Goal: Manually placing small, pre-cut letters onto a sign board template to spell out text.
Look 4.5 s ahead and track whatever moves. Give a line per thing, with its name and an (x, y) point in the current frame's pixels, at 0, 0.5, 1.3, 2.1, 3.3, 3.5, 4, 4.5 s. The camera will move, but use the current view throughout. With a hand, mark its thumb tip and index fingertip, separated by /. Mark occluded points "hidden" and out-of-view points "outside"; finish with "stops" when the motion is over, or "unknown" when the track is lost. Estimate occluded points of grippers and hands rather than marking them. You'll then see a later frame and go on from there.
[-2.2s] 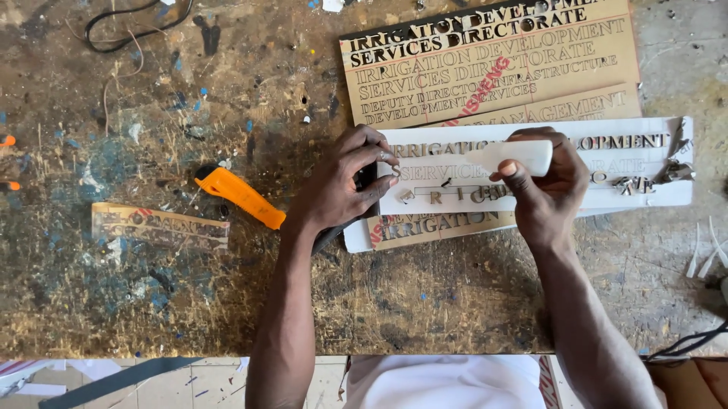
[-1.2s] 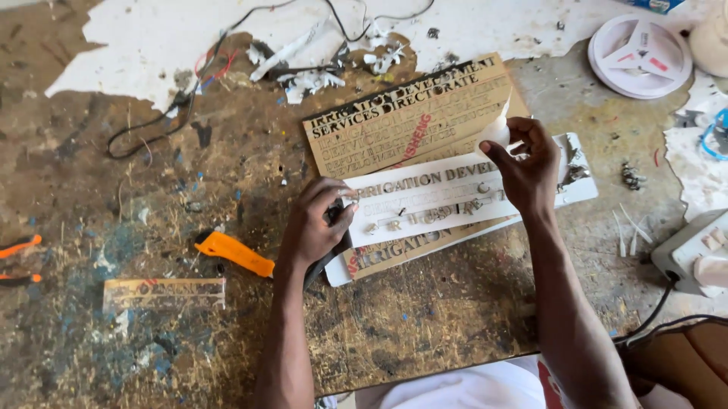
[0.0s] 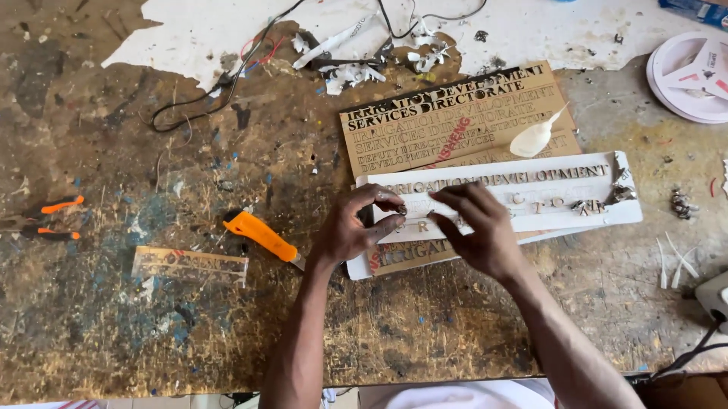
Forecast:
small cut-out letter S: (402, 210) (408, 213) (384, 197) (387, 198) stops
flat black strip: (366, 217) (370, 220) (357, 238) (362, 227) (366, 223) stops
left hand: (401, 221)/(401, 205) (410, 226)/(409, 201) (383, 199)/(383, 196) (383, 200)/(380, 198) (389, 207)/(382, 201) stops
right hand: (436, 213)/(429, 201) (420, 222)/(410, 211) (408, 210)/(400, 199) (406, 210)/(394, 200) stops

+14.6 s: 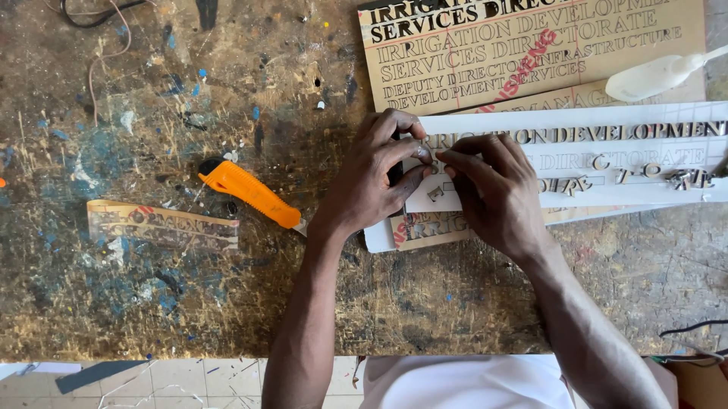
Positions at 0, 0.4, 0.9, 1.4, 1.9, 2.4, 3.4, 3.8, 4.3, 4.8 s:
left hand: (432, 168)/(426, 166) (430, 168)/(426, 166) (429, 166)/(430, 163) (429, 165)/(430, 163) (423, 161)/(430, 161) (433, 179)/(436, 164) (428, 167)/(433, 164) (429, 164)/(433, 162) (434, 169)/(437, 161) (440, 177)/(443, 168)
right hand: (450, 164)/(442, 161) (454, 167)/(447, 163) (442, 172)/(442, 166) (443, 172)/(441, 170) (463, 162)/(456, 163) (493, 148)/(490, 144) (443, 169)/(441, 169) (445, 168)/(442, 167) (455, 171)/(449, 168) (465, 167)/(454, 164)

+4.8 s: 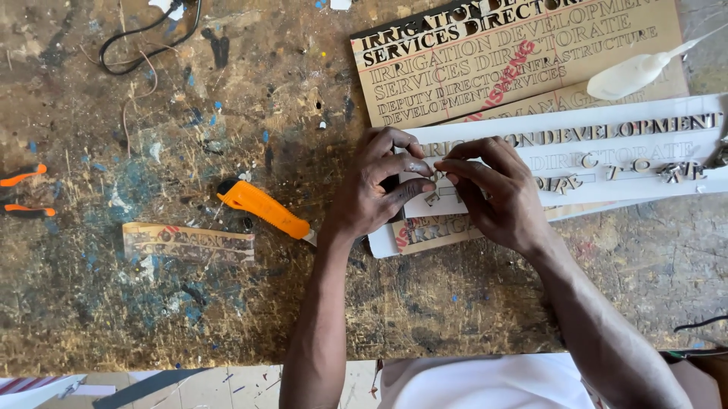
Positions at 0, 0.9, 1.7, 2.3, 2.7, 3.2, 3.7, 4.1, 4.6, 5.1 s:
small cut-out letter S: (439, 174) (440, 180) (437, 168) (422, 156) (444, 168) (454, 173) (451, 172) (447, 175) stops
flat black strip: (394, 195) (392, 194) (394, 195) (392, 207) (367, 227) (335, 251) stops
left hand: (432, 182)/(434, 175) (434, 182)/(435, 178) (436, 175)/(436, 169) (416, 160)/(419, 156) (437, 174)/(441, 169) (451, 174)/(453, 174) (425, 166)/(429, 157) (442, 179)/(440, 160) (441, 184)/(439, 168) (440, 185)/(433, 160)
right hand: (454, 171)/(443, 170) (448, 186)/(442, 177) (445, 183)/(451, 156) (511, 149)/(490, 150) (454, 184)/(463, 162) (454, 176)/(459, 164) (450, 178)/(455, 163) (448, 180)/(450, 165) stops

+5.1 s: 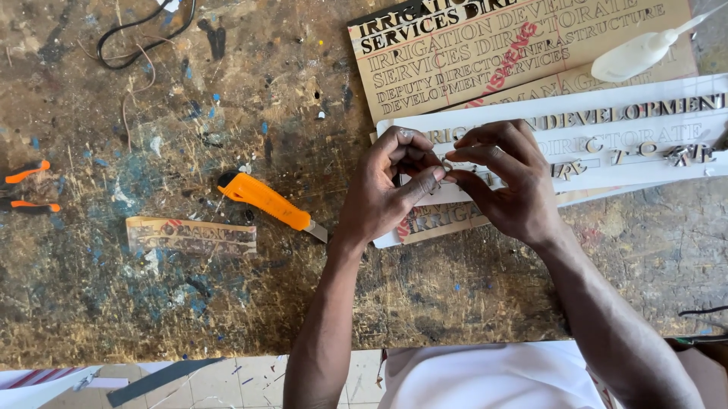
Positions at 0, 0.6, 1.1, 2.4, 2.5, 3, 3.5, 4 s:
small cut-out letter S: (446, 166) (438, 161) (444, 167) (453, 175) (453, 175) (454, 172) (461, 176) (464, 185)
left hand: (440, 173)/(432, 148) (433, 169)/(419, 149) (444, 176)/(430, 151) (442, 180)/(441, 161) (447, 184)/(443, 163) (454, 182)/(452, 166) (453, 182)/(465, 173) (454, 179)/(456, 192)
right hand: (448, 171)/(451, 157) (446, 172)/(451, 144) (448, 177)/(449, 160) (481, 168)/(467, 158) (494, 156)/(480, 146) (496, 149)/(487, 134) (464, 181)/(467, 167) (463, 187)/(462, 177)

